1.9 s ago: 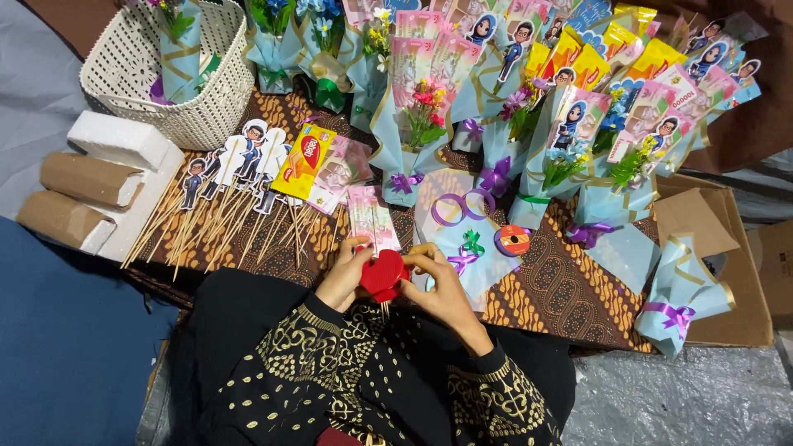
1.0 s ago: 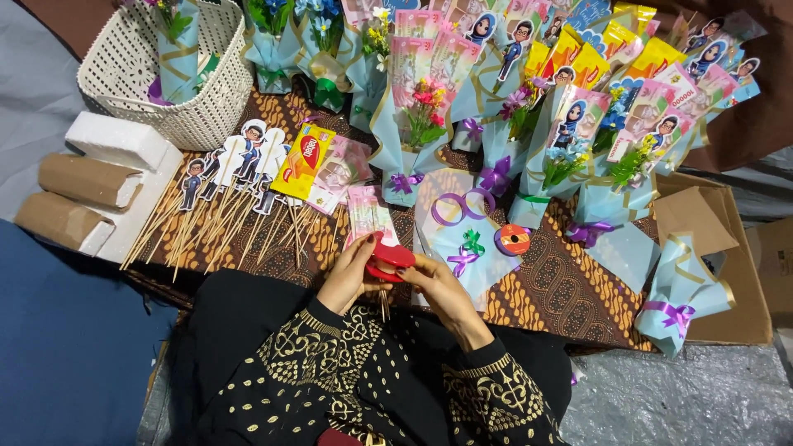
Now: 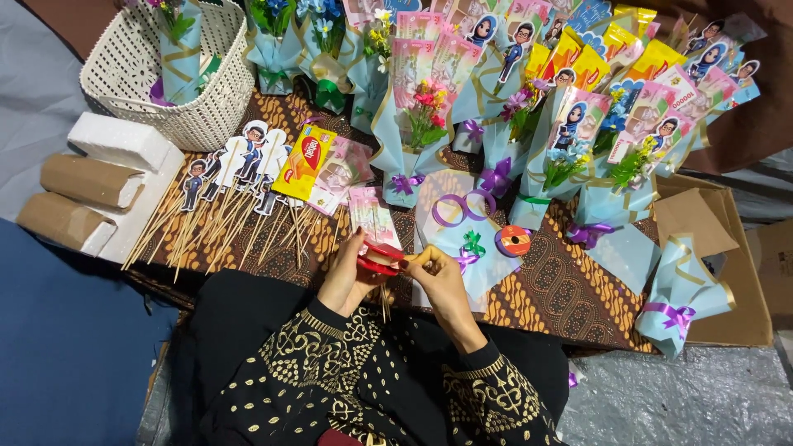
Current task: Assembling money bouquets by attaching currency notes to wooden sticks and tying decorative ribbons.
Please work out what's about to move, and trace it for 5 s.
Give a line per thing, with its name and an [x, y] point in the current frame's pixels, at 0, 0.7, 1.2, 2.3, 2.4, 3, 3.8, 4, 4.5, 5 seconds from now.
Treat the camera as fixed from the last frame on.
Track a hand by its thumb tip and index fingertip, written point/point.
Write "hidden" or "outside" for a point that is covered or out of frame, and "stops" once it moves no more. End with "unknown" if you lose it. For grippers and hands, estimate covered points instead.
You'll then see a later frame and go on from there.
red tape dispenser: [380, 259] [375, 253] [376, 252] [388, 264] [389, 264] [386, 264] [400, 292] [410, 293] [410, 293] [395, 295]
left hand: [361, 224]/[367, 234] [384, 245]/[358, 220] [387, 252]/[358, 220] [372, 241]/[390, 237] [373, 240]/[391, 235] [385, 279]/[377, 220] [401, 297]/[413, 270] [391, 299]/[411, 262] [396, 318]/[405, 261] [386, 310]/[392, 277]
right hand: [402, 268]/[410, 270] [407, 262]/[418, 269] [407, 267]/[406, 260] [419, 274]/[430, 287] [420, 274]/[432, 287] [423, 270]/[431, 262] [434, 286]/[435, 284] [435, 295]/[433, 292] [441, 297]/[439, 295] [434, 311]/[432, 317]

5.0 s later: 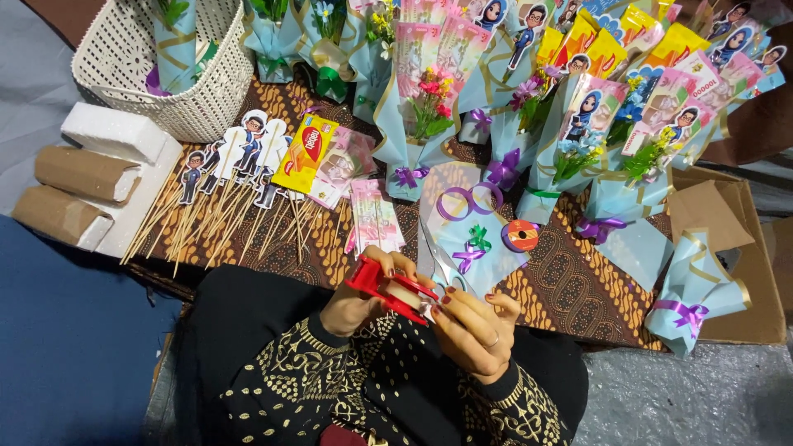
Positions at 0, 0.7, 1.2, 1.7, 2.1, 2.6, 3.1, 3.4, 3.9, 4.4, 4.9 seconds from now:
red tape dispenser: [394, 291] [391, 296] [398, 302] stops
left hand: [384, 307]/[391, 272] [394, 270]/[407, 250] [407, 263]/[405, 274] [410, 265]/[406, 278] [409, 268]/[407, 280] [410, 268]/[411, 280] [409, 272]/[410, 284] [408, 269]/[413, 281] [408, 277]/[415, 289] [413, 279]/[416, 284] [409, 278]/[412, 279]
right hand: [434, 306]/[433, 313] [416, 310]/[415, 299] [415, 282]/[419, 284] [423, 281]/[426, 287] [429, 276]/[433, 284] [434, 273]/[433, 279] [433, 273]/[437, 282] [429, 271]/[435, 280] [434, 270]/[441, 280] [432, 267]/[440, 278] [423, 267]/[435, 277]

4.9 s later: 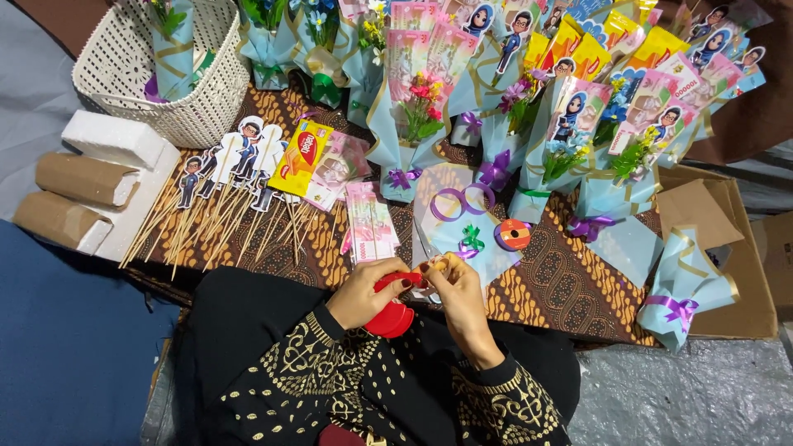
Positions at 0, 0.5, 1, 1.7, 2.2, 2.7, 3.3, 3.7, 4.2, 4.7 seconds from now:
red tape dispenser: [392, 307] [391, 299] [384, 274] [367, 249] [358, 243] [393, 288] [385, 285] [382, 284] [387, 292] [391, 305]
left hand: [406, 280]/[409, 281] [403, 271]/[407, 271] [389, 248]/[400, 249] [352, 216]/[376, 228] [331, 205]/[366, 220] [387, 249]/[410, 268] [384, 241]/[408, 260] [380, 241]/[406, 255] [387, 248]/[423, 250] [400, 261]/[427, 267]
right hand: [419, 268]/[431, 278] [437, 252]/[432, 260] [446, 268]/[444, 255] [607, 271]/[609, 284] [614, 281]/[621, 279] [449, 269]/[453, 258] [439, 258]/[431, 251] [434, 258]/[430, 244] [436, 259]/[430, 253] [434, 276]/[434, 268]

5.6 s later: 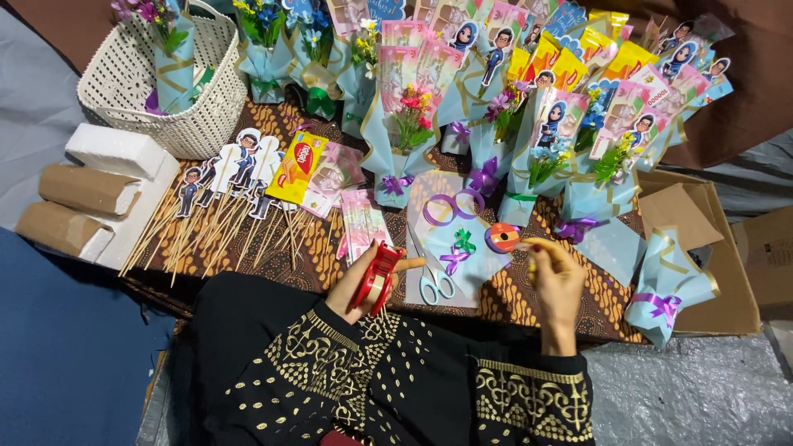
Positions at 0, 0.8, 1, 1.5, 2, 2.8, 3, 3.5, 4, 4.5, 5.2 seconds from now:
red tape dispenser: [375, 280] [376, 278] [377, 278] [377, 276] [387, 266] [498, 248] [539, 269] [551, 276] stops
purple ribbon strip: [440, 209] [440, 209] [440, 209] [440, 209] [440, 209] [440, 209] [440, 209] [440, 209] [437, 206] [426, 218] [403, 274]
left hand: [373, 239]/[403, 251] [371, 242]/[402, 249] [373, 241]/[402, 247] [371, 240]/[399, 247] [365, 240]/[382, 241] [348, 241]/[349, 223] [340, 239]/[342, 224] [356, 248]/[360, 237] [378, 261]/[384, 249] [385, 263]/[391, 253] [398, 266]/[401, 262]
right hand: [536, 247]/[528, 240] [633, 304]/[624, 306] [629, 315]/[630, 313] [619, 344]/[640, 349] [516, 278]/[510, 270] [506, 260]/[516, 251] [549, 281]/[561, 266] [555, 277]/[574, 264] [435, 241]/[430, 232] [433, 231]/[427, 229] [409, 271]/[407, 256]

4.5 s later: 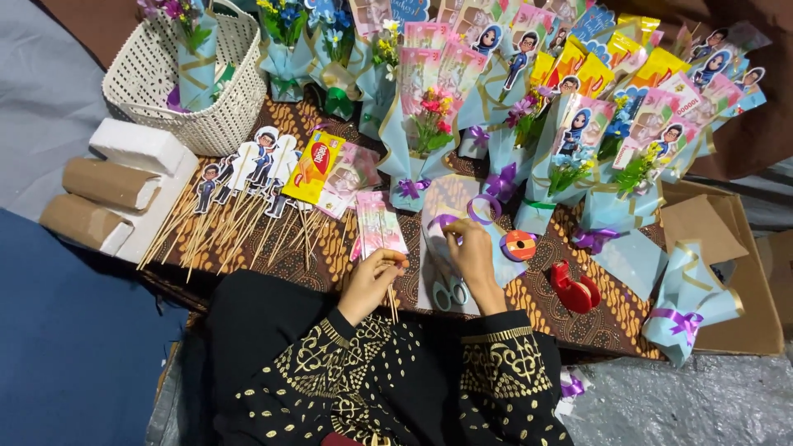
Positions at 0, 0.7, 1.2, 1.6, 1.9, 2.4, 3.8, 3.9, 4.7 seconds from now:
purple ribbon strip: [442, 223] [419, 281] [430, 294] [421, 288] [433, 293] [433, 290] [420, 298] [418, 306] [425, 305]
left hand: [399, 267]/[405, 256] [412, 271]/[415, 266] [412, 278]/[410, 275] [408, 277]/[408, 279] [410, 275]/[407, 277] [404, 267]/[405, 278] [400, 262]/[411, 275] [409, 267]/[412, 275] [410, 282]/[412, 283]
right hand: [448, 235]/[442, 233] [423, 276]/[422, 260] [429, 289]/[427, 282] [417, 299]/[428, 280] [423, 290]/[426, 276] [420, 284]/[420, 276] [424, 281]/[422, 289] stops

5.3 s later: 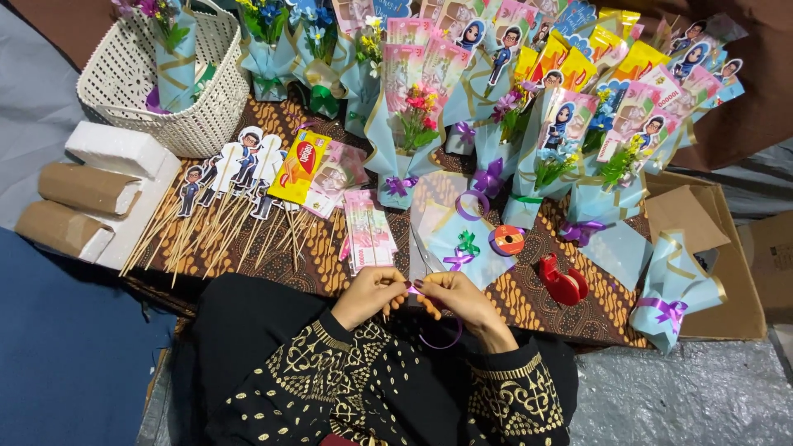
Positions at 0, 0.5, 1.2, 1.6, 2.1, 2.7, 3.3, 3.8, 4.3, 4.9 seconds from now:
purple ribbon strip: [431, 320] [451, 318] [418, 273] [428, 274] [437, 274] [414, 266] [425, 262] [426, 255] [413, 252] [437, 277]
left hand: [406, 288]/[408, 293] [421, 289]/[423, 271] [388, 259]/[390, 258] [397, 265]/[397, 263] [406, 273]/[405, 267] [382, 252]/[381, 247] [381, 251]/[383, 248] [375, 247]/[375, 247] [374, 252]/[374, 249] [399, 270]/[401, 267]
right hand: [421, 288]/[422, 300] [428, 282]/[434, 287] [398, 297]/[406, 260] [404, 278]/[407, 267] [411, 274]/[412, 273] [438, 294]/[444, 275] [492, 267]/[489, 266] [486, 264]/[487, 260] [453, 276]/[463, 239] [416, 276]/[421, 269]

